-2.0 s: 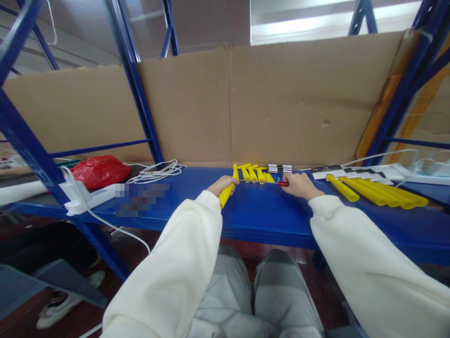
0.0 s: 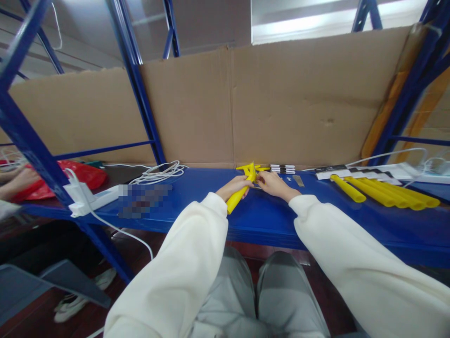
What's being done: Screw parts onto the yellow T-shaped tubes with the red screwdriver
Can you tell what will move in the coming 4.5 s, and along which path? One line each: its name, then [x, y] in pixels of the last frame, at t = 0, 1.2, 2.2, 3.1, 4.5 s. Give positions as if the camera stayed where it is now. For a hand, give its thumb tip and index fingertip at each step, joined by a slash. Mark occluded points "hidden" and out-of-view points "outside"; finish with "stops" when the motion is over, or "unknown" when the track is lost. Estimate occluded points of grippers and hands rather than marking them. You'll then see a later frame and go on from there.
yellow T-shaped tube: [240, 192] [241, 194] [239, 193] [239, 193] [276, 183]
left hand: [252, 186]/[252, 184] [253, 188]/[252, 188] [250, 187]/[251, 186] [251, 186]/[252, 185] [283, 172]/[286, 172]
right hand: [258, 180]/[256, 181] [259, 184]/[257, 184] [269, 177]/[265, 179] [293, 181]/[290, 182] [294, 172]/[291, 173]

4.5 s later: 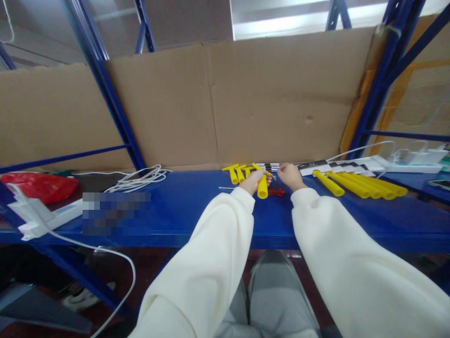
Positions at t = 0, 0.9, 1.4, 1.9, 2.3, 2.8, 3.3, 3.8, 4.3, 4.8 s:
yellow T-shaped tube: [262, 182] [262, 186] [223, 178] [217, 190] stops
red screwdriver: [270, 192] [270, 192] [270, 192] [261, 189] [260, 179] stops
left hand: [268, 171]/[272, 170] [268, 176]/[270, 176] [231, 167]/[221, 152] [221, 181]/[216, 173] [220, 182]/[214, 175] [224, 182]/[219, 175] stops
right hand: [280, 170]/[277, 171] [278, 173]/[274, 174] [265, 176]/[265, 179] [264, 191]/[266, 188] [265, 181]/[263, 178] [265, 178]/[262, 175] stops

